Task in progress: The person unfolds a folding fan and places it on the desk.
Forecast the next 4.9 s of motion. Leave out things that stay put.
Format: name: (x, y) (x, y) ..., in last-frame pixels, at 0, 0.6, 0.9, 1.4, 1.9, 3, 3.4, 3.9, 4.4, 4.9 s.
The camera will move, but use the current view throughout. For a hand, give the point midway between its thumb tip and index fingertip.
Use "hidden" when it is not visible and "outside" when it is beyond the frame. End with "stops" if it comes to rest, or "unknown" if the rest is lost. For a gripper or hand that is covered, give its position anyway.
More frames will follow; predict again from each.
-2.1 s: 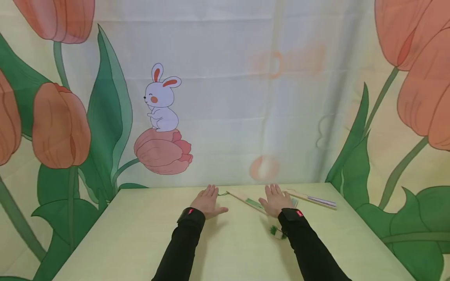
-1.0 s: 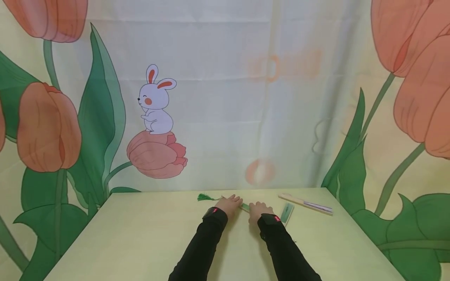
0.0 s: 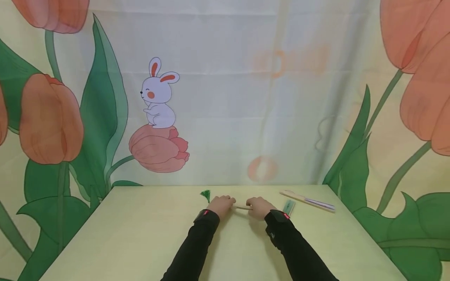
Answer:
green folding fan with tassel: (241, 207) (238, 199) (236, 190) (232, 185) (230, 189) (229, 190) (230, 190) (231, 186) (230, 184) (229, 182)
left hand: (232, 204) (231, 205) (233, 198) (234, 191) (230, 188) (227, 189) (227, 189) (224, 189) (221, 188) (217, 187)
right hand: (247, 208) (244, 194) (241, 187) (230, 186) (230, 188) (232, 188) (233, 188) (237, 187) (240, 186) (242, 186)

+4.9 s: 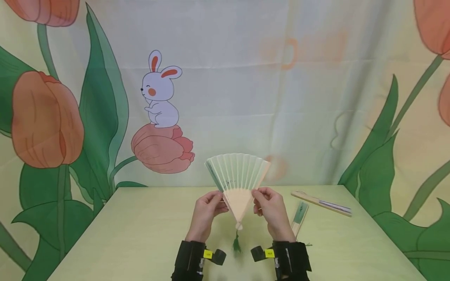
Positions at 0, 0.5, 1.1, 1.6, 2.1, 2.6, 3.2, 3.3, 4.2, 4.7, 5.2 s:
green folding fan with tassel: (238, 187) (237, 188) (237, 185) (237, 182) (237, 181) (237, 178) (237, 177) (237, 177) (237, 177) (237, 179) (230, 186)
left hand: (224, 191) (223, 191) (220, 191) (217, 190) (216, 190) (212, 190) (211, 189) (212, 189) (210, 191) (210, 192) (203, 195)
right hand: (251, 191) (253, 192) (256, 190) (259, 189) (260, 189) (262, 188) (264, 187) (264, 187) (268, 188) (268, 190) (258, 195)

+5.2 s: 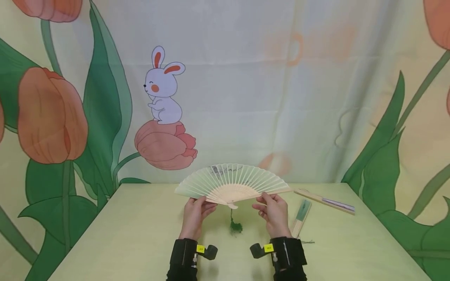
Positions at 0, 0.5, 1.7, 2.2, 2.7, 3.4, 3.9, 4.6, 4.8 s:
green folding fan with tassel: (233, 183) (200, 192) (142, 218) stops
left hand: (206, 192) (174, 203) (126, 243) (127, 246) (179, 222) (287, 224) (290, 226) (292, 230) (292, 232)
right hand: (261, 192) (227, 189) (180, 202) (185, 201) (222, 197) (290, 205) (301, 209) (296, 216) (297, 215)

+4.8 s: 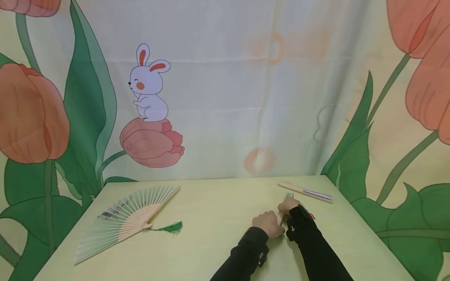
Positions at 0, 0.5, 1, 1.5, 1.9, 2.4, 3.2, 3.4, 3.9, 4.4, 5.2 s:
green folding fan with tassel: (283, 215) (276, 208) (254, 192) (233, 189) (222, 190) (223, 188) (224, 185) stops
left hand: (276, 224) (273, 223) (254, 190) (231, 184) (221, 189) (221, 187) (220, 186) (219, 185) (217, 185) stops
right hand: (281, 208) (275, 200) (250, 179) (230, 176) (223, 183) (224, 181) (227, 178) (229, 178) (230, 177) (232, 175) (239, 176)

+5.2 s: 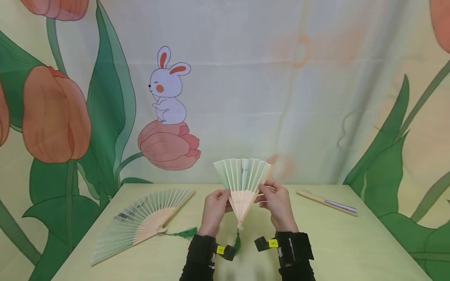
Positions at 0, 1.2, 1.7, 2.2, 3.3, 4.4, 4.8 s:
green folding fan with tassel: (242, 190) (242, 189) (240, 186) (238, 185) (240, 178) (243, 179) (242, 190)
left hand: (231, 191) (224, 194) (219, 194) (215, 191) (212, 188) (217, 188) (220, 202)
right hand: (258, 183) (265, 186) (267, 185) (269, 185) (276, 185) (279, 186) (276, 190)

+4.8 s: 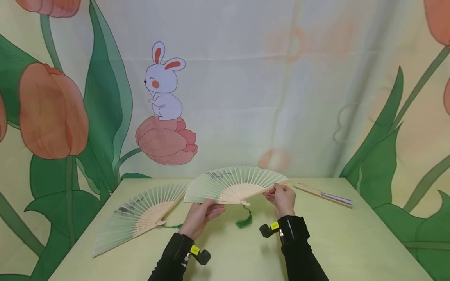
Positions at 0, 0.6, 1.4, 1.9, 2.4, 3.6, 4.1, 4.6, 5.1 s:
green folding fan with tassel: (237, 185) (222, 201) (210, 208) stops
purple and wood folding fan: (323, 195) (323, 195) (323, 195) (323, 195) (323, 195) hidden (320, 202) (305, 203) (289, 198)
left hand: (216, 196) (201, 221) (191, 230) (192, 235) (214, 224) (276, 187) (280, 192) (285, 198) (284, 203)
right hand: (272, 184) (255, 189) (243, 195) (243, 196) (265, 190) unknown

